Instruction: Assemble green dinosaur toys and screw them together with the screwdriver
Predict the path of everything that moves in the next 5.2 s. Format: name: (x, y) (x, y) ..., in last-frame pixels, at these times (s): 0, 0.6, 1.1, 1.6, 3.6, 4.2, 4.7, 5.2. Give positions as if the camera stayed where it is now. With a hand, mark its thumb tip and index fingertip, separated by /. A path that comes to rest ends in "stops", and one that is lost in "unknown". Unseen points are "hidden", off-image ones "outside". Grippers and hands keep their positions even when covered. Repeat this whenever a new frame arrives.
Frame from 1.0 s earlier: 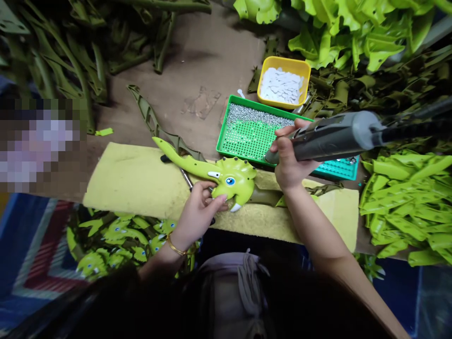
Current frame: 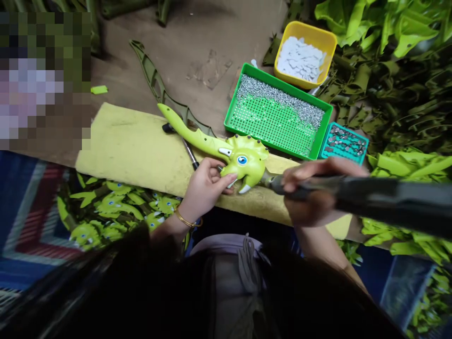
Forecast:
gray electric screwdriver: (371, 198) (351, 71) (374, 151) (392, 125) hidden (334, 55) (326, 111) (314, 198)
green dinosaur toy bow: (237, 158) (236, 159) (244, 162) (243, 163) (246, 163) stops
left hand: (237, 175)/(224, 166) (235, 181)/(229, 165) (246, 187)/(235, 177) (246, 186)/(231, 173) (247, 189)/(238, 173) (249, 189)/(240, 177) (251, 187)/(238, 170) (249, 191)/(238, 175)
right hand: (335, 181)/(363, 145) (285, 77)/(290, 62) (334, 152)/(360, 114) (320, 120)/(349, 90) unknown

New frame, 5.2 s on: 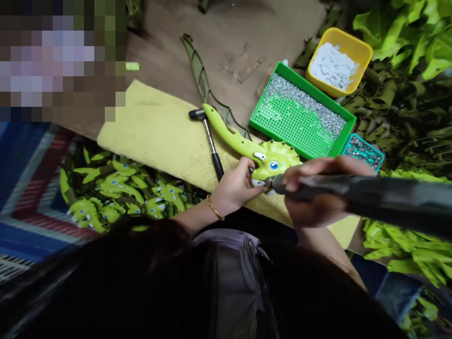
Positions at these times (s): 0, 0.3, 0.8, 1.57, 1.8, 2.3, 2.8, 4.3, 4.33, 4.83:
gray electric screwdriver: (371, 196) (398, 70) (376, 77) (376, 77) (395, 114) (369, 145) (407, 79) (373, 147) (374, 131) (365, 65)
green dinosaur toy bow: (268, 160) (269, 164) (269, 163) (270, 164) (271, 163) (262, 159) (276, 170) (260, 164) (267, 167) (276, 172)
left hand: (265, 189)/(256, 172) (265, 185)/(258, 171) (266, 186)/(259, 170) (260, 178)/(245, 162) (244, 148)/(225, 135) (249, 145)/(238, 138) (251, 151)/(238, 143) (249, 142)/(233, 135) (250, 142)/(234, 136) (242, 136)/(232, 131)
right hand: (349, 189)/(376, 147) (367, 55)/(372, 49) (331, 71)/(343, 60) (336, 73)/(343, 68) (396, 91)/(421, 62) (294, 147)/(319, 114) (360, 71)/(368, 61) (312, 126)/(338, 90) (312, 126)/(338, 90) (310, 64)/(308, 63)

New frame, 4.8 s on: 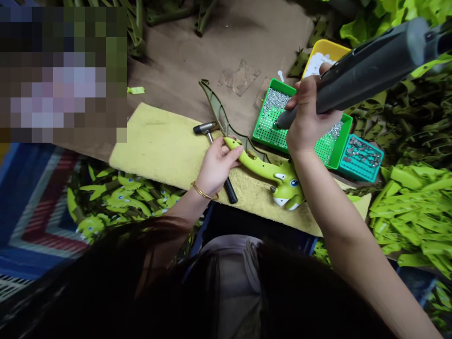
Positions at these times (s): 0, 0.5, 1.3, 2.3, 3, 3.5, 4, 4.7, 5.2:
gray electric screwdriver: (357, 75) (379, 79) (333, 99) (375, 133) stops
green dinosaur toy bow: (281, 179) (284, 181) (250, 163) (138, 192) (206, 172) (241, 167) (151, 182) (142, 221) (149, 214)
small black-handled hammer: (211, 141) (211, 141) (211, 141) (211, 141) (211, 141) (211, 141) (219, 158) (207, 175) (205, 133)
left hand: (247, 147)/(236, 143) (246, 148)/(237, 143) (244, 148)/(235, 147) (96, 215)/(89, 196) (209, 217)/(200, 208) (219, 203)/(229, 201) (142, 219)/(168, 210) (133, 243)/(112, 261) (143, 236)/(126, 250)
right hand: (306, 82)/(303, 77) (348, 67)/(363, 53) (229, 119)/(240, 76) (330, 77)/(323, 80) outside (258, 218)/(252, 204) (219, 195)/(225, 173) (229, 206)/(220, 184) (225, 181)/(220, 156)

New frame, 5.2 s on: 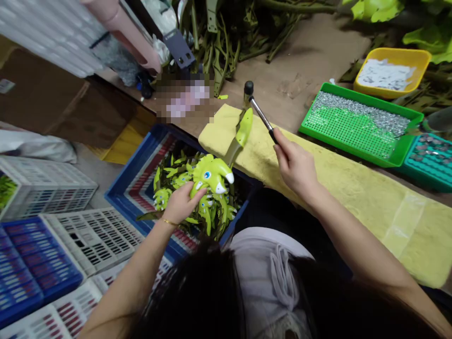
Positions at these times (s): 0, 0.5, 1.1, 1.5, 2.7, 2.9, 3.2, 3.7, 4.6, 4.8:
green dinosaur toy bow: (213, 173) (224, 170) (209, 174) (166, 201) hidden hidden hidden hidden hidden hidden
small black-handled hammer: (263, 118) (248, 162) (274, 157) (278, 167) hidden hidden hidden hidden (255, 145) (255, 145)
lime green dinosaur shell half: hidden hidden hidden hidden hidden hidden hidden hidden (395, 180) (384, 176)
left hand: (205, 189)/(194, 195) (218, 189)/(210, 193) (202, 188)/(192, 186) (180, 206)/(175, 208) unknown
right hand: (274, 150)/(272, 132) (266, 186)/(256, 172) (291, 190)/(287, 170) (291, 190)/(292, 178) (402, 310)/(392, 306) (383, 298)/(373, 295) (379, 292)/(369, 287) unknown

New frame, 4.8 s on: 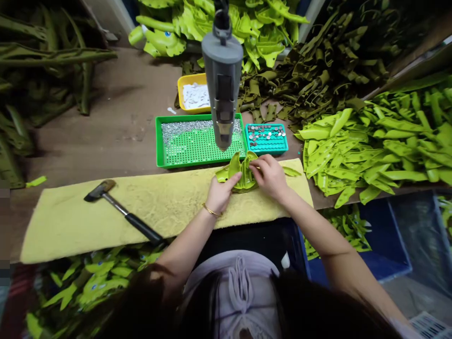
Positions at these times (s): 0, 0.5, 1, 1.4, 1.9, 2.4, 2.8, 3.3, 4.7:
lime green dinosaur shell half: (244, 173) (248, 170) (243, 171) (245, 179) (245, 198) (243, 194) (242, 193) (244, 191) (255, 185)
olive green bow limb: hidden hidden hidden hidden hidden hidden (53, 38) (88, 176) (186, 198)
left hand: (242, 173)/(240, 165) (243, 173)/(239, 165) (243, 173)/(240, 166) (244, 178)/(239, 168) (247, 212)/(239, 188) (45, 108)/(49, 104) (55, 57)/(48, 38) (61, 175)/outside (233, 202)/(234, 187)
right hand: (252, 165)/(250, 164) (256, 143)/(256, 143) (253, 164)/(251, 164) (266, 191)/(255, 179) (258, 199)/(255, 193) (255, 196)/(259, 191) (256, 197)/(260, 192) (256, 196)/(257, 192) (260, 193)/(256, 190)

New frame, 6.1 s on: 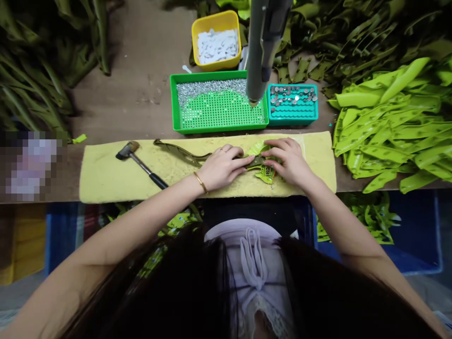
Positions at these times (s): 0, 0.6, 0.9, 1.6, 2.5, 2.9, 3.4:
lime green dinosaur shell half: (263, 160) (262, 163) (258, 161) (273, 158) stops
olive green bow limb: (198, 159) (210, 161) (212, 161) (212, 163) (208, 162) stops
left hand: (247, 168)/(254, 158) (200, 158)/(200, 163) (202, 163)/(188, 154) (261, 168)/(258, 170) (265, 182)/(263, 175) (267, 175)/(261, 178) (265, 176)/(262, 176)
right hand: (263, 161)/(261, 155) (266, 162)/(263, 155) (262, 163)/(258, 156) (265, 171)/(262, 169) (268, 182)/(270, 179) (276, 177)/(278, 175) (269, 182)/(268, 179)

